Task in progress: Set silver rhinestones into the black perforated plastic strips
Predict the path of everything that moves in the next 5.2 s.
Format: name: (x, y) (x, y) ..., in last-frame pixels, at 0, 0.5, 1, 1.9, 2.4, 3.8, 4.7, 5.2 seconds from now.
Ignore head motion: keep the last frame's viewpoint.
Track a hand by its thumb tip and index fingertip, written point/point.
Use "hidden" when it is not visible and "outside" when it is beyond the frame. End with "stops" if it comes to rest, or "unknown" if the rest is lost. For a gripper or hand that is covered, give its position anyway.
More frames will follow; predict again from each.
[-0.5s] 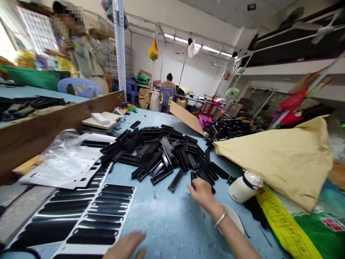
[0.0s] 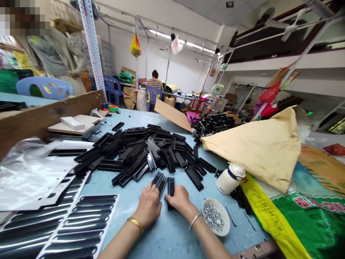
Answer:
black perforated plastic strip: (171, 192) (176, 209) (157, 216) (156, 208) (156, 208) (153, 217) (152, 227) (152, 227)
black perforated plastic strip: (157, 181) (157, 226) (154, 242) (156, 227) (155, 221) (152, 225) (152, 236) (152, 236)
black perforated plastic strip: (162, 187) (159, 247) outside outside outside (152, 235) (151, 246) (151, 246)
black perforated plastic strip: hidden hidden hidden hidden hidden hidden (125, 173) (146, 206)
black perforated plastic strip: hidden hidden hidden hidden hidden hidden (140, 173) (181, 209)
left hand: (158, 205)/(160, 195) (142, 256)/(162, 242) (140, 218)/(153, 202) (138, 234)/(142, 235) (137, 228)/(135, 229) (145, 226)/(149, 214) (121, 181)/(124, 178) (136, 212)/(142, 211)
right hand: (167, 197)/(171, 198) (176, 213)/(171, 213) (160, 213)/(159, 217) (174, 231)/(169, 218) (171, 222)/(171, 224) (161, 219)/(161, 211) (147, 182)/(140, 175) (173, 159)/(174, 163)

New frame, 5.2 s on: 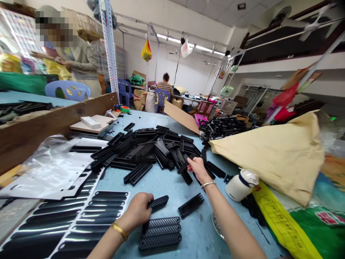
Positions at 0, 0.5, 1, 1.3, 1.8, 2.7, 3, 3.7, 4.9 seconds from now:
black perforated plastic strip: (156, 204) (157, 211) (162, 212) (164, 221) stops
black perforated plastic strip: (191, 205) (191, 205) (191, 205) (192, 194) hidden hidden hidden hidden hidden
black perforated plastic strip: (186, 165) (166, 189) (164, 202) (165, 213) stops
pinch of silver rhinestones: hidden hidden hidden hidden hidden hidden (219, 222) (226, 219) (164, 227)
left hand: (146, 209)/(152, 209) (149, 194)/(151, 190) (152, 198)/(154, 198) (154, 198)/(156, 197) (150, 198)/(154, 194) (147, 212)/(151, 204) (141, 228)/(144, 215) (143, 228)/(147, 218) (147, 227)/(151, 211)
right hand: (182, 160)/(183, 164) (169, 195)/(168, 192) (177, 195)/(174, 189) (195, 199)/(193, 196) (180, 176)/(178, 182) (204, 217)/(200, 209) (221, 227)/(218, 215) (226, 218)/(222, 218) (174, 221)/(168, 219)

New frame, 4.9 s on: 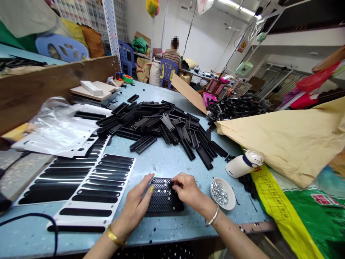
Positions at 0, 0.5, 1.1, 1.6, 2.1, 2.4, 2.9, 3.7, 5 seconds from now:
left hand: (152, 187)/(155, 175) (162, 181)/(166, 181) (153, 183)/(161, 178) (147, 190)/(161, 181) (147, 190)/(160, 181) (141, 190)/(156, 180) (143, 187)/(158, 180) (142, 188)/(157, 179) (155, 178)/(157, 183)
right hand: (175, 185)/(169, 183) (181, 182)/(177, 182) (179, 181)/(174, 182) (182, 187)/(175, 185) (189, 187)/(181, 183) stops

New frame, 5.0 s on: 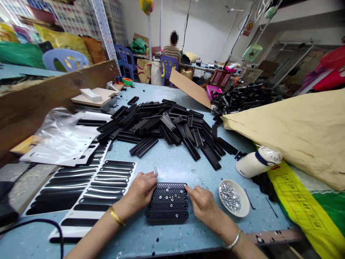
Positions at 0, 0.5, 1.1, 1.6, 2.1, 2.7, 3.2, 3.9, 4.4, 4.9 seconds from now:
left hand: (155, 184)/(158, 188) (153, 182)/(160, 180) (151, 185)/(159, 182) (157, 179)/(161, 183) (146, 194)/(160, 185) (139, 196)/(155, 186) (152, 196)/(171, 187) (140, 200)/(158, 191) (137, 204)/(156, 192) (134, 205)/(154, 192)
right hand: (193, 193)/(184, 187) (192, 193)/(182, 186) (184, 184)/(180, 181) (184, 185)/(180, 182) (185, 185)/(180, 182) (186, 186)/(181, 184) (190, 196)/(180, 191) (197, 200)/(184, 193) (198, 201)/(185, 194) (195, 202)/(183, 195)

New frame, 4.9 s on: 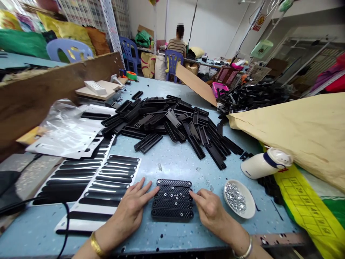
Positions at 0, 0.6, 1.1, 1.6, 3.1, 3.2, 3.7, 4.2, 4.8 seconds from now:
left hand: (139, 200)/(158, 188) (146, 202)/(164, 190) (160, 194)/(167, 196) (154, 200)/(164, 193) (141, 207)/(158, 196) (141, 207)/(158, 196) (152, 198)/(159, 194) (155, 194)/(155, 203) (159, 193)/(160, 199)
right hand: (200, 200)/(188, 193) (193, 196)/(181, 190) (179, 187)/(177, 191) (191, 200)/(185, 195) (196, 207)/(188, 198) stops

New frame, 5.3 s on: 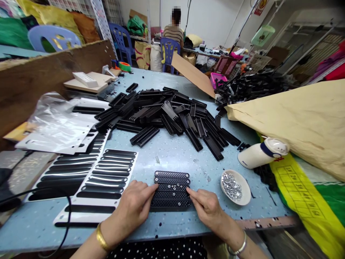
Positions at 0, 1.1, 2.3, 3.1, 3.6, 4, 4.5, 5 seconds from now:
left hand: (151, 191)/(160, 186) (143, 196)/(157, 187) (146, 197)/(158, 186) stops
right hand: (194, 197)/(185, 189) (195, 194)/(187, 189) (190, 188)/(184, 191) (187, 185)/(189, 190) (187, 184)/(190, 190) (189, 187)/(195, 199) (190, 185)/(194, 197) (191, 184)/(193, 196)

